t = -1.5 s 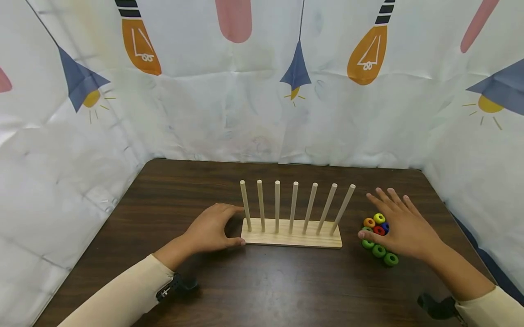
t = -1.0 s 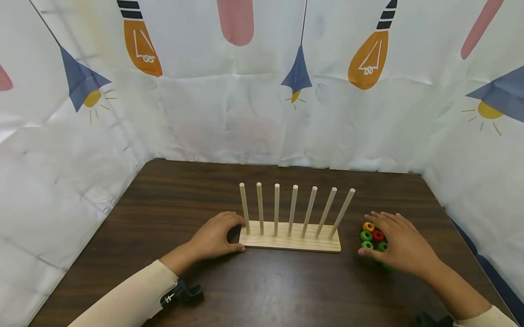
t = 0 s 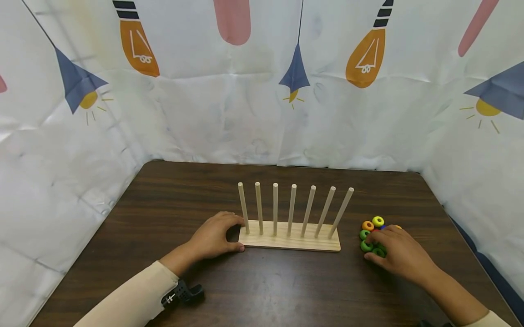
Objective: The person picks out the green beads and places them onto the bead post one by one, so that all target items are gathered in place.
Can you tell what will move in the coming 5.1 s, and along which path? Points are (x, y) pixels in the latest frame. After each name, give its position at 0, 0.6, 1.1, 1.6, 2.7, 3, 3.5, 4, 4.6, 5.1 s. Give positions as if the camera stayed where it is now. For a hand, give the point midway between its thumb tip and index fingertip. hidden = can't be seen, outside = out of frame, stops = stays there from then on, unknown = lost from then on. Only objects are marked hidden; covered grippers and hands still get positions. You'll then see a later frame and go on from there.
green wooden bead: (367, 246) (365, 238) (368, 224) (371, 211) (366, 189) (360, 187) (346, 185) (333, 186) (322, 187) (312, 184)
right hand: (361, 255) (360, 245) (364, 231) (367, 216) (362, 194) (355, 192) (341, 189) (327, 190) (315, 189) (306, 187)

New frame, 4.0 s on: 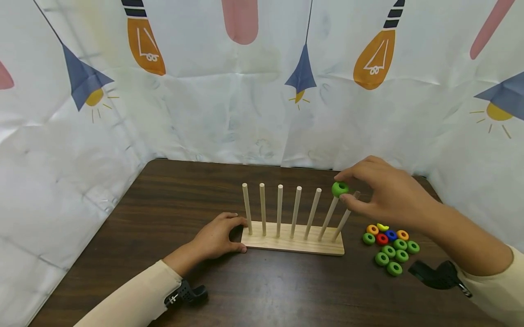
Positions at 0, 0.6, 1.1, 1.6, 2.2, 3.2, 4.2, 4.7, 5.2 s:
green wooden bead: (340, 189) (328, 189) (319, 186) (309, 185) (297, 184) (276, 183) (253, 182) (244, 185) (250, 232)
right hand: (334, 193) (321, 191) (312, 189) (300, 187) (288, 187) (265, 186) (241, 184) (231, 187) (259, 182)

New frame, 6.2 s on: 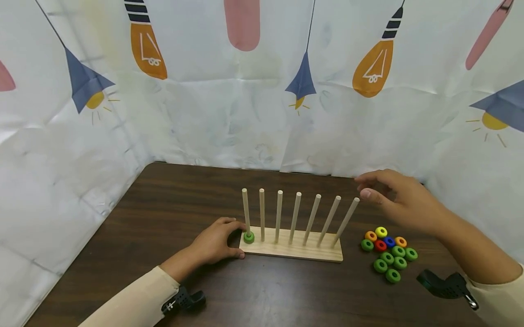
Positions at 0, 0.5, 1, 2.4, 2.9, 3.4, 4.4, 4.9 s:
green wooden bead: (380, 266) (380, 266) (380, 266) (378, 262) (380, 245) (380, 227) (377, 204) (371, 197)
right hand: (353, 189) (376, 209) (379, 239) (371, 270) (372, 251) (373, 233) (371, 208) (365, 202)

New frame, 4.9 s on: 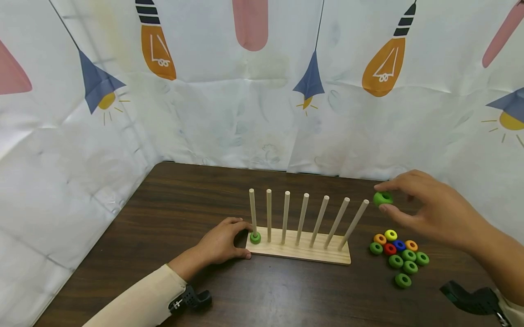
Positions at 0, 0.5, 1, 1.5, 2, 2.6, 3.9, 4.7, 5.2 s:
green wooden bead: (382, 199) (372, 197) (360, 196) (349, 195) (337, 195) (323, 193) (301, 190) (288, 190) (279, 188)
right hand: (375, 204) (364, 201) (352, 201) (340, 200) (328, 199) (314, 197) (290, 194) (276, 193) (267, 191)

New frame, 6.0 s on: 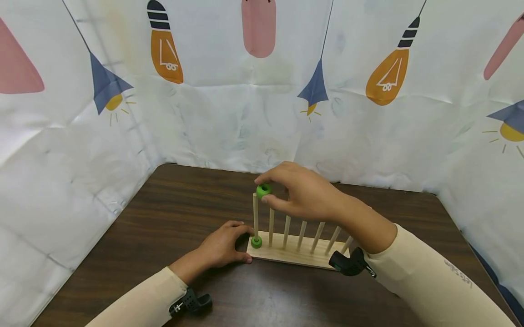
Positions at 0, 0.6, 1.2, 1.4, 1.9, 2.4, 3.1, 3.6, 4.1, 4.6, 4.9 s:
green wooden bead: (264, 191) (256, 192) (257, 237) stops
right hand: (252, 193) (243, 194) (252, 195) (265, 195) (309, 195) (348, 198) (385, 224) (375, 250) (369, 261) stops

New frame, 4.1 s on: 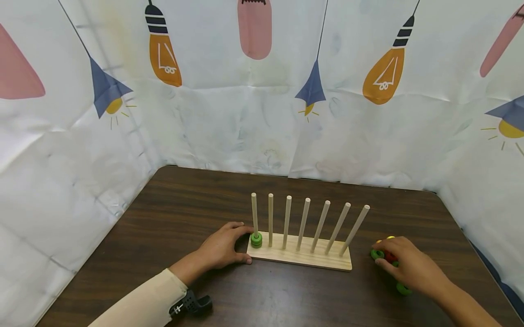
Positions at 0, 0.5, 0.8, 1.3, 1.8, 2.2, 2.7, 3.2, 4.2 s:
green wooden bead: (377, 254) (376, 256) (375, 256) (377, 238) (381, 225) (384, 216) (384, 209) (379, 205) (360, 202)
right hand: (369, 260) (369, 262) (368, 262) (369, 244) (375, 231) (375, 222) (377, 215) (373, 212) (354, 208)

